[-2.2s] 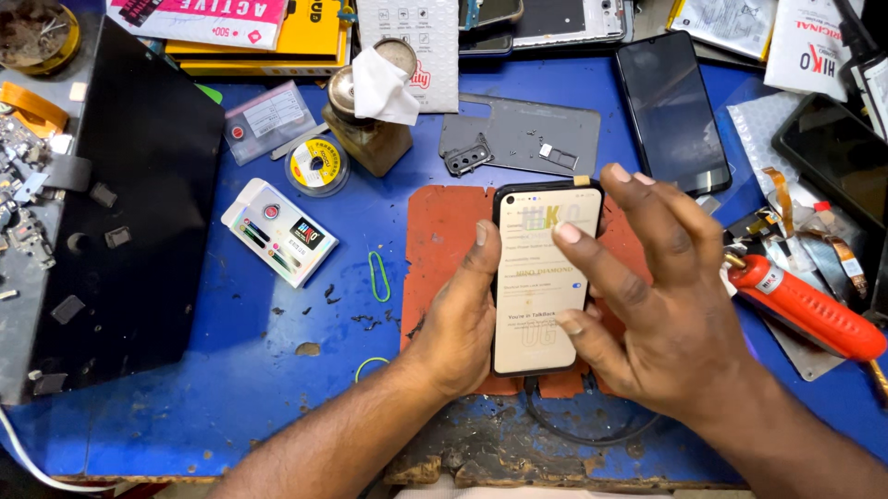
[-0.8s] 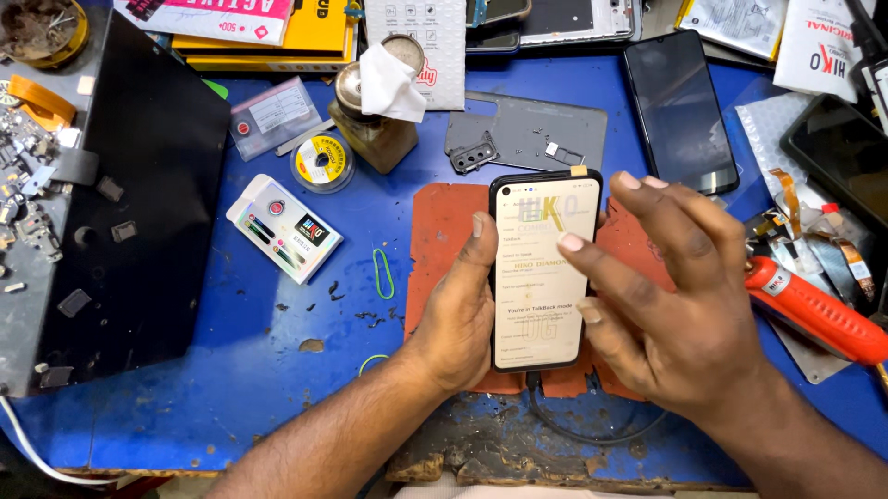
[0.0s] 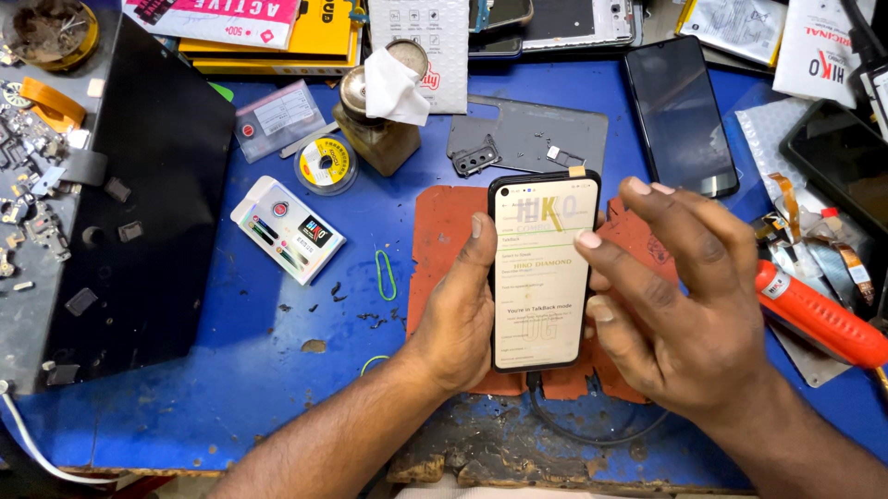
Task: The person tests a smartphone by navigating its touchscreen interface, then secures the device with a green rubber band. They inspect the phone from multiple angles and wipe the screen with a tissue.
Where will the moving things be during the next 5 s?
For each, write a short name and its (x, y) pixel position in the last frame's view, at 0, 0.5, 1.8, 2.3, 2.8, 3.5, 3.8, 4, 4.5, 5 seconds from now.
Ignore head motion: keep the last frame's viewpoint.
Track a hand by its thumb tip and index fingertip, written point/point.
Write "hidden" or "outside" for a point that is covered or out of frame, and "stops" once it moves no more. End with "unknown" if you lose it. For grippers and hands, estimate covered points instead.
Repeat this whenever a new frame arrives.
black smartphone with lit screen: (542, 272) (543, 272) (525, 256) stops
left hand: (473, 217)/(577, 228) (471, 218)/(579, 225) (447, 201)/(564, 206) (448, 198)/(570, 201) (446, 200)/(568, 200) (444, 200)/(566, 200) (440, 200)/(564, 200) (442, 201)/(559, 197) (447, 198)/(565, 201) (443, 198)/(568, 199)
right hand: (584, 299)/(584, 246) (598, 285)/(594, 240) (614, 279)/(598, 258) (620, 298)/(596, 269) (612, 300)/(585, 271) (626, 285)/(599, 261) (631, 290)/(602, 263) (629, 295)/(598, 265) (609, 305)/(582, 279) (606, 313)/(574, 282)

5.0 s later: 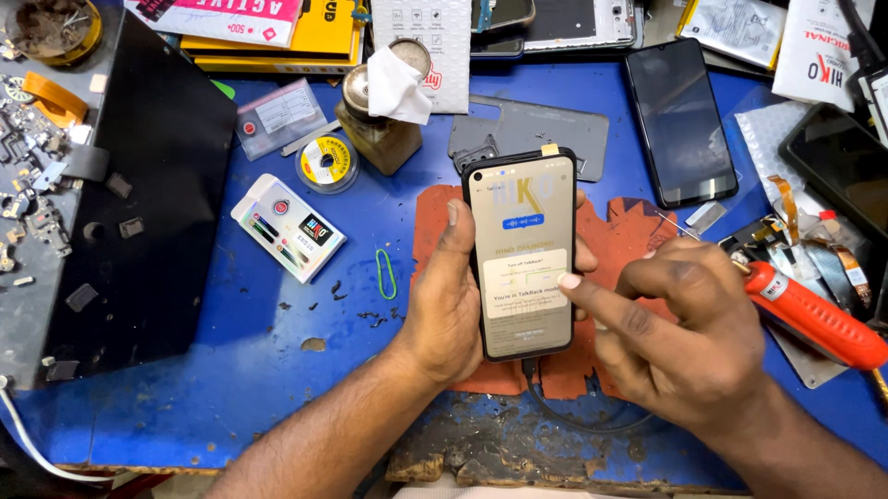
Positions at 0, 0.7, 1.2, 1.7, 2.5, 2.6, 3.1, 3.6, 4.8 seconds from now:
black smartphone with lit screen: (523, 255) (520, 252) (500, 228) (515, 237) (516, 236) (516, 234) (514, 240) (538, 271) (526, 221)
left hand: (444, 198)/(568, 199) (441, 200)/(559, 201) (411, 180)/(540, 168) (435, 183)/(558, 177) (435, 184)/(557, 176) (435, 182)/(552, 172) (439, 190)/(550, 187) (473, 216)/(566, 227) (510, 210)/(544, 180)
right hand: (605, 314)/(573, 282) (623, 305)/(589, 276) (563, 358)/(527, 332) (599, 316)/(563, 294) (574, 334)/(534, 299) (598, 303)/(557, 262) (555, 329)/(522, 292) (584, 279)/(577, 224) (583, 281)/(547, 255)

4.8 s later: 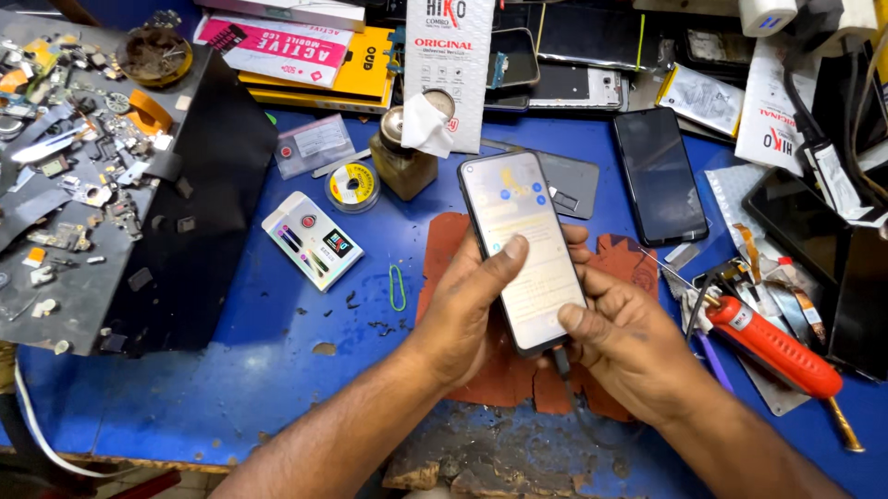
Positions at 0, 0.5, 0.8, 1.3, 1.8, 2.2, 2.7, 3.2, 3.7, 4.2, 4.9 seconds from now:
black smartphone with lit screen: (524, 252) (526, 262) (484, 231) (432, 197) (544, 325) (556, 315) (535, 319) (509, 326) (544, 339) (542, 312) (543, 342)
black USB cable: (597, 441) (597, 441) (597, 441) (557, 383) (663, 347) stops
left hand: (512, 238)/(542, 217) (470, 217)/(558, 239) (511, 233)/(522, 209) (466, 188)/(473, 163) (549, 351)/(529, 346) (510, 322)/(522, 295) (510, 336)/(518, 296) (498, 331)/(510, 303) (506, 410)/(502, 224) (546, 364)/(515, 213) (528, 408)/(505, 233)
right hand: (574, 310)/(541, 287) (620, 275)/(629, 256) (549, 327)/(545, 337) (525, 338)/(529, 316) (565, 335)/(559, 309) (589, 318)/(591, 293) (569, 331)/(569, 307) (529, 340)/(536, 320) (561, 331)/(555, 274) (541, 398)/(541, 299) (533, 422)/(545, 337)

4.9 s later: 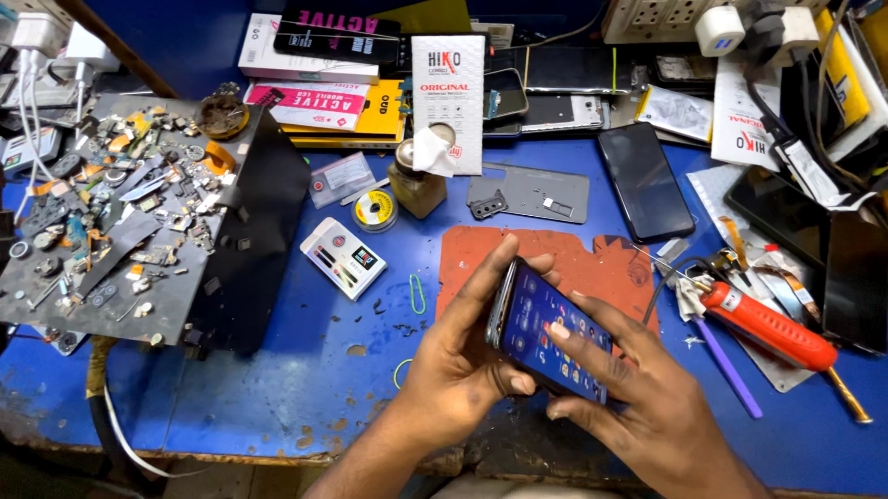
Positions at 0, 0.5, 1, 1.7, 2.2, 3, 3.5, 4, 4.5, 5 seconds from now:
black smartphone with lit screen: (552, 337) (555, 340) (553, 329) (544, 333) (520, 328) (495, 417) (380, 352) (374, 359) (454, 347) (409, 334)
green rubber band: (416, 294) (416, 294) (416, 294) (416, 294) (416, 294) (416, 294) (416, 294) (437, 298) (504, 320) (580, 255)
left hand: (539, 390)/(509, 241) (545, 398)/(511, 248) (526, 330)/(514, 249) (520, 337)/(510, 257) (508, 319)/(487, 252) (463, 435)/(495, 342) (403, 363)/(406, 318) (391, 354)/(409, 317) (471, 353)/(484, 324) (428, 339)/(445, 309)
right hand: (552, 418)/(555, 334) (554, 418)/(553, 343) (561, 404)/(554, 335) (552, 403)/(543, 336) (543, 396)/(539, 321) (536, 432)/(506, 405) (457, 300)/(452, 286) (454, 299)/(462, 284) (585, 297)/(584, 323) (602, 260)/(583, 211)

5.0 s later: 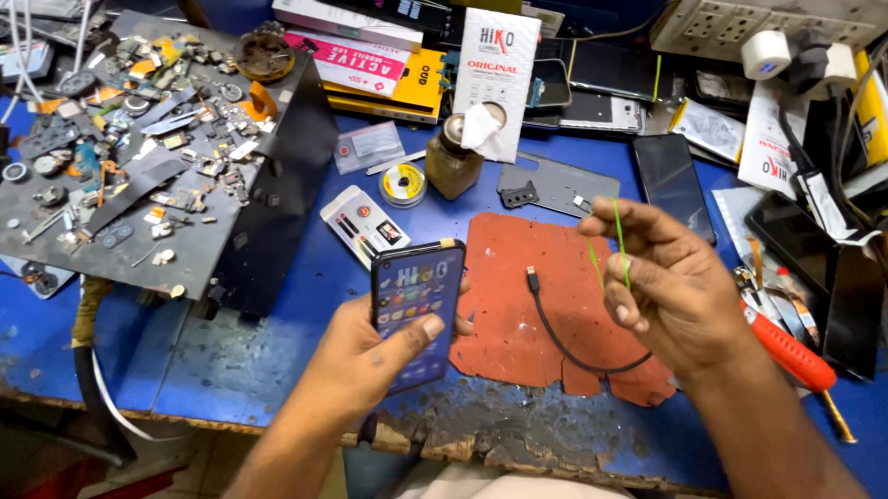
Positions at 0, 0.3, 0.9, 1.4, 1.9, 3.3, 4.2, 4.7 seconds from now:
black smartphone with lit screen: (416, 316) (450, 309) (530, 348) (479, 323) (525, 338) (374, 369) (477, 364) (439, 365)
green rubber band: (610, 256) (596, 243) (534, 337) (561, 306) (528, 341) (359, 433) (402, 430) (433, 427)
yellow-green rubber band: hidden hidden hidden hidden hidden (445, 347) (468, 365) (543, 317)
left hand: (437, 323)/(454, 295) (459, 341)/(464, 327) (498, 359)/(529, 301) (499, 318)/(517, 294) (492, 350)/(515, 302) (388, 352)/(404, 331) (481, 386)/(492, 344) (465, 365)/(484, 333)
right hand: (619, 264)/(605, 214) (586, 293)/(593, 191) (540, 349)/(542, 327) (653, 302)/(682, 329) (546, 367)/(542, 312) (463, 365)/(466, 351) (508, 396)/(493, 317) (671, 251)/(656, 285)

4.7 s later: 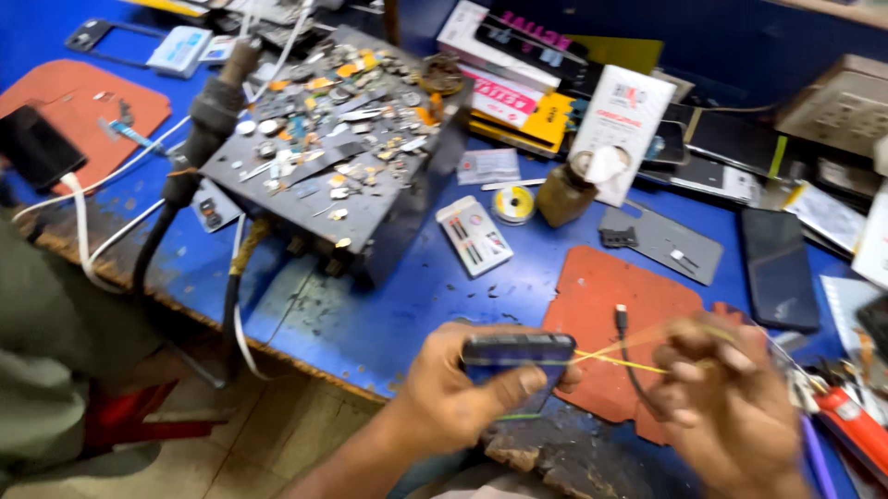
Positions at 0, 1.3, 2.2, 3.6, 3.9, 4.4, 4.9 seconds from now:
black smartphone with lit screen: (513, 373) (548, 411) (543, 415) (585, 339) (587, 337) (591, 334) (595, 332)
green rubber band: (518, 417) (522, 472) (487, 450) (594, 292) (595, 291) (602, 287) (606, 280)
yellow-green rubber band: (617, 358) (573, 364) (601, 384) (573, 402) (575, 401) (584, 397) (587, 397)
left hand: (539, 378)/(561, 355) (545, 336)/(582, 332) (532, 290)/(602, 329) (531, 280)/(627, 304) (537, 279)/(624, 294) (545, 275)/(628, 281) (547, 264)/(632, 275)
right hand: (764, 325)/(743, 354) (658, 375)/(671, 358) (628, 373)/(599, 342) (587, 408)/(574, 343) (607, 377)/(578, 333) (634, 358)/(581, 329) (606, 408)/(594, 322)

